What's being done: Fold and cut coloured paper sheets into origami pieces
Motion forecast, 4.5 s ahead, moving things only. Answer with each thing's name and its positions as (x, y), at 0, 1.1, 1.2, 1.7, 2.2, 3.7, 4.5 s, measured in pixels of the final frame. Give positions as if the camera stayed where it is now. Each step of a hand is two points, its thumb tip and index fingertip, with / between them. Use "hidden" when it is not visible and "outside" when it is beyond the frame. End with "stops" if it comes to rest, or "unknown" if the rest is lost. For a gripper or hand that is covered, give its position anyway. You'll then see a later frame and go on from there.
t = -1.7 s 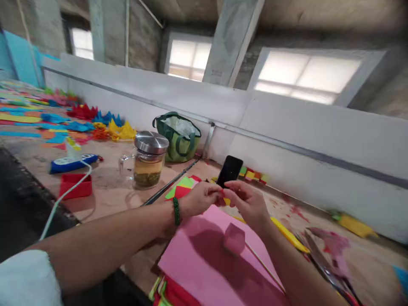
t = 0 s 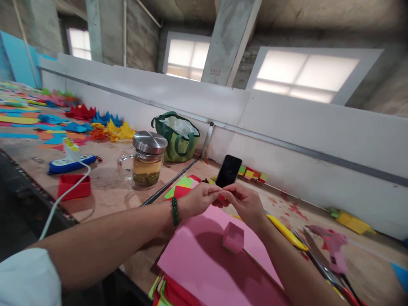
small red folded paper strip: (221, 197) (248, 202) (250, 205) (259, 220) (256, 220) (247, 233) (255, 225)
left hand: (228, 197)/(228, 204) (232, 197)/(231, 197) (244, 209)/(240, 209) (269, 228)/(256, 217) (262, 226)/(258, 222) (240, 206)/(233, 208) (242, 211)/(239, 206)
right hand: (223, 191)/(221, 194) (236, 204)/(236, 192) (239, 222)/(241, 202) (258, 225)/(254, 227) (257, 225)/(256, 220) (251, 234)/(252, 235) (259, 225)/(256, 226)

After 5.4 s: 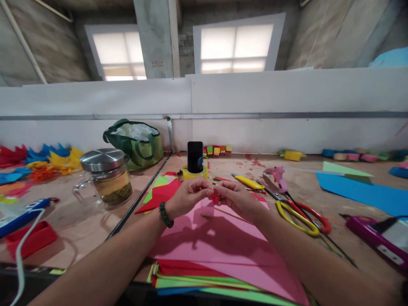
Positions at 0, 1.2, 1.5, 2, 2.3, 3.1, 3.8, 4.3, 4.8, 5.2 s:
small red folded paper strip: (215, 197) (215, 188) (214, 189) (213, 189) (214, 189) (211, 197) (216, 187) (221, 197) stops
pink and green paper box: (207, 207) (207, 207) (207, 207) (207, 207) (207, 207) (207, 207) (207, 207) (207, 207) (207, 207) (203, 188)
left hand: (217, 190)/(212, 195) (216, 191)/(216, 189) (215, 193)/(214, 192) (214, 189)/(214, 192) (216, 190)/(213, 192) (215, 190)/(211, 197) (211, 186)/(209, 182) (201, 180)/(200, 179) (210, 226)/(220, 188) (208, 188)/(208, 187)
right hand: (216, 187)/(214, 193) (219, 189)/(220, 184) (217, 186)/(220, 183) (216, 189)/(214, 189) (221, 186)/(214, 185) (214, 193)/(213, 192) (221, 188)/(220, 186) (233, 189)/(231, 190) (239, 173)/(237, 179) (240, 173)/(233, 172)

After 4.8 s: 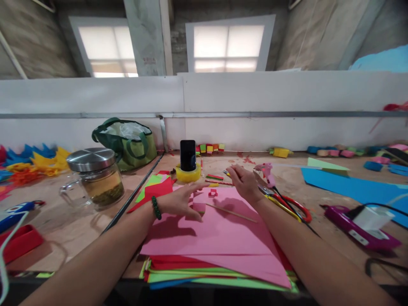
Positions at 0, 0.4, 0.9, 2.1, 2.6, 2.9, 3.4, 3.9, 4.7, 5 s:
pink and green paper box: (199, 205) (194, 185) (190, 179) (189, 173) (186, 172) (187, 171) (190, 176) (185, 169) (188, 174) (188, 174)
pink hot glue gun: (266, 173) (266, 173) (266, 173) (266, 168) (284, 136) (260, 160) (241, 164) (226, 169) stops
left hand: (201, 221)/(211, 184) (199, 185)/(200, 184) (190, 173)/(194, 176) (187, 166)/(194, 173) (190, 175)/(192, 166) (192, 177)/(193, 167) (191, 177)/(190, 174) (190, 175)/(188, 167) (192, 180)/(192, 171) (192, 180)/(192, 171)
right hand: (229, 169)/(228, 176) (230, 169)/(224, 169) (224, 173)/(223, 172) (268, 165)/(271, 161) (271, 141)/(275, 150) (246, 167)/(248, 175) (228, 165)/(234, 176) (215, 177)/(224, 186) (216, 181)/(221, 186) (216, 181)/(222, 186)

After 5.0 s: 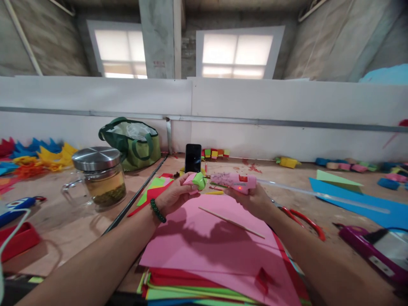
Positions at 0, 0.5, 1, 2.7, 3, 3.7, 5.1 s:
small red folded paper strip: (263, 280) (263, 280) (263, 280) (263, 280) (263, 280) (258, 213) (227, 209)
pink and green paper box: (195, 181) (196, 181) (197, 182) (198, 185) (199, 186) (203, 193) (208, 201)
pink hot glue gun: (236, 183) (236, 186) (237, 182) hidden (276, 187) stops
left hand: (199, 188)/(198, 178) (199, 188)/(199, 178) (200, 190)/(198, 179) (203, 192)/(203, 181) (203, 193)/(204, 182) (204, 200)/(207, 187) (213, 213)/(215, 196)

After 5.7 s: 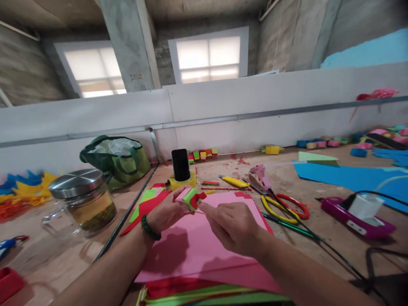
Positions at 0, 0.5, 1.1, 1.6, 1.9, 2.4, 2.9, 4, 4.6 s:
small red folded paper strip: (198, 200) (200, 201) (195, 208) (192, 221) (196, 230) (197, 219) (201, 213) (201, 214) (206, 242)
pink and green paper box: (188, 198) (190, 200) (186, 202) (185, 206) (190, 215) (188, 206) (190, 202) (190, 202) (197, 224)
left hand: (190, 209)/(193, 189) (193, 211)/(194, 191) (183, 201)/(195, 189) (181, 219)/(192, 201) (189, 231)/(199, 208) (188, 220)/(194, 204) (188, 216)/(194, 198) (189, 217)/(196, 200) (198, 238)/(212, 195)
right hand: (212, 218)/(197, 205) (211, 214)/(197, 200) (221, 203)/(214, 198) (207, 197)/(205, 206) (197, 210)/(204, 214) (204, 216)/(204, 208) (206, 208)/(206, 203) (205, 211)/(204, 199) (195, 226)/(191, 207)

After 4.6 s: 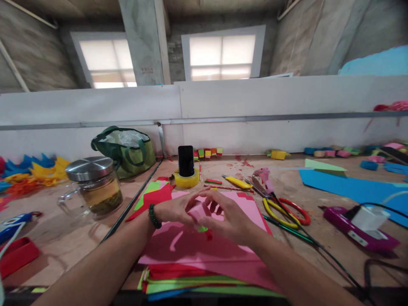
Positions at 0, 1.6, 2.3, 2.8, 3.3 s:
pink and green paper box: (200, 217) hidden (214, 151) stops
left hand: (200, 230)/(216, 191) (205, 197)/(204, 195) unknown

